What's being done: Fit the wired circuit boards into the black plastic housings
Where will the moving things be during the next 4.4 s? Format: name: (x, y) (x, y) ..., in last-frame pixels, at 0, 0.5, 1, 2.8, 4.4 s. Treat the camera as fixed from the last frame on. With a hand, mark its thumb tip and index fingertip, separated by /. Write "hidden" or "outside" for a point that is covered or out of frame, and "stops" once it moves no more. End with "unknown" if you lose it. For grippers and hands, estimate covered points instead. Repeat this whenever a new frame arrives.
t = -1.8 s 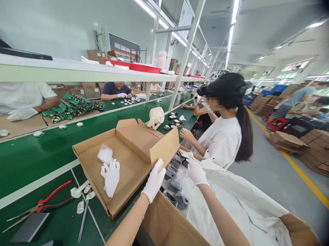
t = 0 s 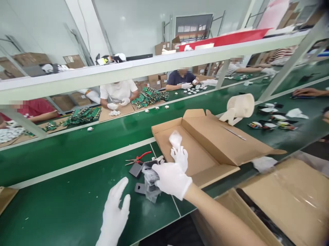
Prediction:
bunch of bagged black housings: (151, 180) (142, 178) (145, 179) hidden hidden
crumpled clear plastic wrappers: hidden hidden hidden (103, 185) (142, 161)
left hand: (126, 194)/(127, 181) (134, 173)/(141, 164) (136, 173)/(143, 175) (90, 170)/(95, 172) (135, 160)/(136, 157)
right hand: (160, 179)/(157, 173) (147, 177)/(145, 169) (147, 180)/(146, 171) (144, 207)/(146, 204) (148, 155)/(145, 158)

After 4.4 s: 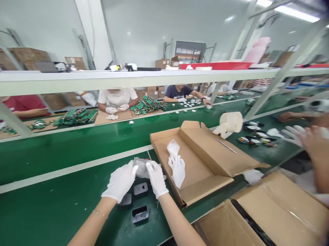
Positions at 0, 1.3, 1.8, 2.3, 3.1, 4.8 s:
crumpled clear plastic wrappers: (141, 167) (175, 146) (161, 147) (175, 143) hidden hidden
left hand: (135, 166)/(134, 163) (170, 151)/(176, 146) (160, 144)/(164, 146) unknown

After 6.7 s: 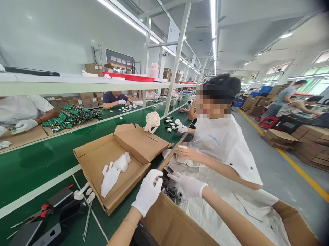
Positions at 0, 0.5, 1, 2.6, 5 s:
right hand: (181, 201)/(168, 177) (177, 205)/(169, 197) (180, 203)/(179, 205) outside outside

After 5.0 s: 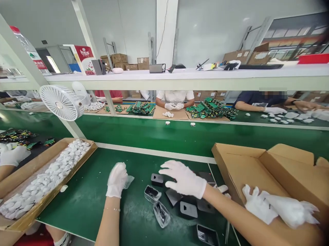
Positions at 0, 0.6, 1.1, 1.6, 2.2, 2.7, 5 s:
black plastic housing: (152, 194) (151, 176) hidden hidden hidden (188, 210) (188, 210)
black plastic housing: (161, 214) (161, 214) (161, 212) (164, 187) (159, 189) (149, 192) (147, 187)
crumpled clear plastic wrappers: hidden (136, 215) (136, 207) (138, 222) (142, 220) (132, 218) (205, 234)
right hand: (166, 183)/(160, 176) (162, 177)/(160, 180) (164, 221)/(165, 214) (174, 191)/(168, 189) (170, 200)/(164, 195) (155, 201)/(153, 186) (204, 220)/(199, 226)

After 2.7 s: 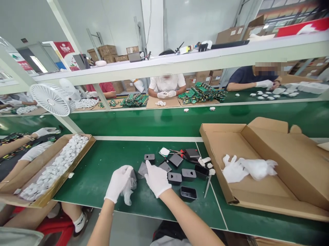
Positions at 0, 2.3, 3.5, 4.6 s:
crumpled clear plastic wrappers: (129, 188) (184, 189) (240, 159) hidden
stuffed translucent plastic bag: (260, 169) (260, 169) (248, 168) (244, 172)
left hand: (132, 167)/(132, 171) (184, 191)/(182, 180) (244, 152)/(239, 145) (246, 168)/(244, 167)
right hand: (148, 174)/(147, 164) (184, 181)/(181, 186) (255, 162)/(250, 165) (275, 160)/(255, 159)

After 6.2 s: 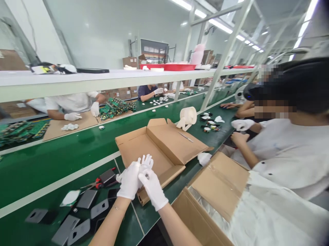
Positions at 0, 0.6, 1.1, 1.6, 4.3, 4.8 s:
open black plastic housing: hidden hidden hidden hidden (102, 226) (111, 226)
stuffed translucent plastic bag: (140, 175) (148, 171) (151, 168) (149, 170) (151, 159) (151, 159)
left hand: (144, 169)/(144, 170) (149, 167)/(148, 164) unknown
right hand: (140, 175)/(145, 180) (148, 166)/(152, 171) (158, 162)/(161, 168) (152, 165)/(157, 169) unknown

